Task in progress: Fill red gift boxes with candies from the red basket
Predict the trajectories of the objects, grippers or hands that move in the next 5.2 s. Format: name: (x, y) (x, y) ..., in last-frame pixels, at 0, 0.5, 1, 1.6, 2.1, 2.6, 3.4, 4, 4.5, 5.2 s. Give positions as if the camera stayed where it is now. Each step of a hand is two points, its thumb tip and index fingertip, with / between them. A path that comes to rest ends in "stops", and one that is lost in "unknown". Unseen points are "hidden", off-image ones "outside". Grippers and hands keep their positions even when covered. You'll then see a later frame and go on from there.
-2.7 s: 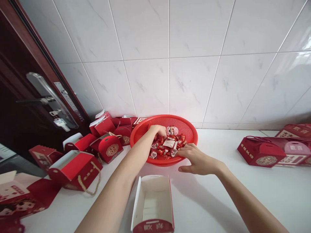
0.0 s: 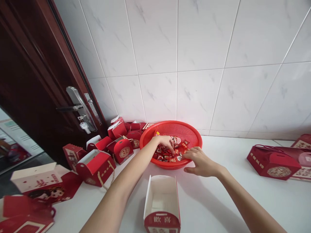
left hand: (174, 154)/(172, 150) (176, 144)/(180, 144) (177, 139)/(181, 135) (178, 137)/(175, 141) (167, 133)/(167, 132) (169, 135)/(171, 133) (166, 153)/(164, 149) (162, 149)/(161, 146) (164, 137)/(164, 135) (168, 153)/(172, 149)
right hand: (185, 169)/(184, 166) (185, 167)/(180, 159) (176, 142)/(179, 138) (176, 141)/(177, 134) (181, 135)/(187, 136) (183, 134)/(188, 134) (181, 135)/(184, 134) stops

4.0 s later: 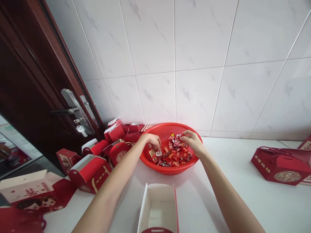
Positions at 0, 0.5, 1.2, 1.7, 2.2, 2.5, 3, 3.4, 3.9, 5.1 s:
bunch of red wrapped candies: hidden hidden hidden (178, 141) (175, 139) (175, 136) (174, 134) (173, 136) (180, 137) (189, 134)
left hand: (161, 153)/(161, 149) (163, 140)/(163, 138) (167, 156)/(172, 152) (173, 142)/(174, 140) (167, 138)/(175, 138) (168, 132)/(172, 128) (169, 129)/(170, 131) (171, 130)/(172, 132) (155, 151)/(157, 150) (164, 158)/(168, 158)
right hand: (179, 138)/(183, 137) (180, 136)/(184, 135) (180, 136)/(184, 136) (178, 138)/(181, 136) (176, 135)/(180, 135) (174, 137)/(177, 133) (174, 136)/(178, 131) (173, 135)/(175, 133) (179, 130)/(181, 131) (185, 130)/(186, 131)

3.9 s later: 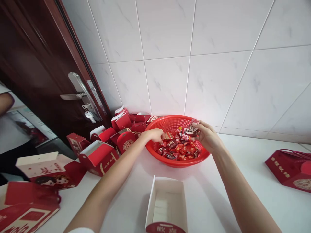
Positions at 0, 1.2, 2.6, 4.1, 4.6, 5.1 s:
bunch of red wrapped candies: (191, 130) (202, 128) (198, 129) (191, 131) (191, 131) (195, 126)
left hand: (161, 143)/(163, 142) (170, 150)/(174, 150) (170, 138)/(174, 139) (178, 130)/(178, 127) (166, 134)/(168, 132) (168, 126)/(170, 124)
right hand: (191, 123)/(193, 124) (198, 123)/(199, 125) (196, 126)/(196, 125) (186, 131)/(189, 128) (188, 130)/(190, 129) (194, 123)/(198, 123)

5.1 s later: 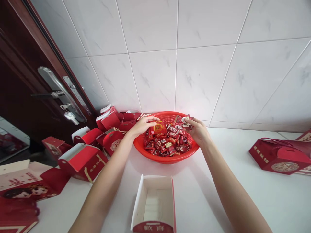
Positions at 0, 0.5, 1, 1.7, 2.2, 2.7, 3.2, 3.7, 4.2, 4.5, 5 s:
orange and red candy packet: (158, 127) (161, 120) (155, 147) hidden hidden hidden hidden hidden hidden hidden hidden
left hand: (158, 124)/(160, 122) (158, 119)/(159, 116) (170, 133)/(174, 125) (153, 139)/(157, 138) (160, 128)/(165, 125) (171, 128)/(177, 123) (168, 127)/(174, 124) (166, 129)/(170, 124) (164, 129)/(167, 127) (167, 134)/(169, 130) (169, 131)/(173, 129)

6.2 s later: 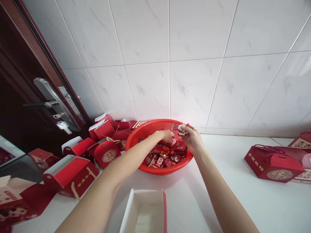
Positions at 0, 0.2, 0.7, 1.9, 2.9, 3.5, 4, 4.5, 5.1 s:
open red gift box with white interior: (145, 214) (145, 214) (145, 214) (145, 214) (145, 214) (145, 214) (145, 214) outside outside
bunch of red wrapped candies: (181, 129) (181, 129) (183, 129) (183, 129) (175, 128) (165, 142) (167, 162) (149, 223) outside
left hand: (171, 143)/(172, 143) (168, 145)/(170, 144) (176, 133)/(176, 137) (160, 143)/(164, 134) (168, 132)/(167, 125) (153, 154)/(155, 133) (135, 195)/(138, 195) outside/(156, 217) outside/(164, 213)
right hand: (180, 126)/(183, 126) (179, 126)/(183, 126) (183, 126)/(186, 126) (182, 126)/(185, 126) (177, 126)/(179, 126) (166, 141)/(169, 139) (169, 162)/(169, 155) (155, 227)/outside outside

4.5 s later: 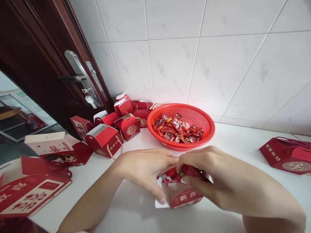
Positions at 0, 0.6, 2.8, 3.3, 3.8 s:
open red gift box with white interior: (178, 189) (176, 190) (186, 188) (178, 179) (178, 181)
bunch of red wrapped candies: (182, 174) (179, 196) (188, 180) (180, 178) (178, 180)
left hand: (166, 203)/(180, 175) (165, 206)/(186, 174) (168, 198)/(184, 172) (165, 193)/(186, 153) (167, 195)/(188, 151)
right hand: (188, 177)/(184, 185) (189, 200)/(188, 206) (200, 176)/(190, 177) (189, 174)/(186, 184) (186, 178)/(184, 185)

